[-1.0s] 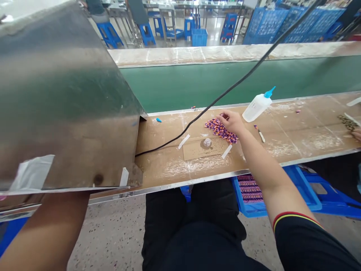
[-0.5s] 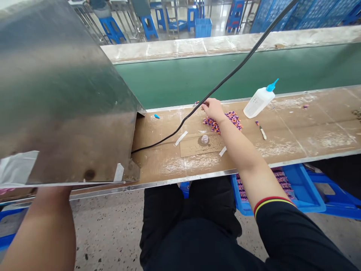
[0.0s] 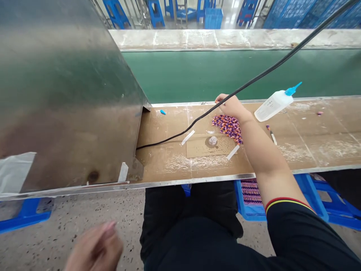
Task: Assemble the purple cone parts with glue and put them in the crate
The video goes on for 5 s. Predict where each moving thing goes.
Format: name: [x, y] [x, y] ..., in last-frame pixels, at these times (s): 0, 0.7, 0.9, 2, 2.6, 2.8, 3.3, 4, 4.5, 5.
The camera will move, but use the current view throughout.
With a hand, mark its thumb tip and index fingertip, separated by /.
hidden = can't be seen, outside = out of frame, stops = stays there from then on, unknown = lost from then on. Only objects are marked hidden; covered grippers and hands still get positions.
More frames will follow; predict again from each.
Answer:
small purple cone part: [216, 102] [217, 136] [215, 138] [212, 147] [200, 156] [200, 157] [202, 157] [200, 157] [200, 158] [197, 158]
right hand: [216, 104]/[214, 104] [218, 137]/[218, 136] [216, 138]/[215, 138] [212, 147]/[213, 145] [201, 160]/[201, 158] [201, 161]/[200, 158] [203, 160]/[202, 158] [202, 160]/[199, 158] [201, 161]/[199, 157] [197, 160]/[195, 159]

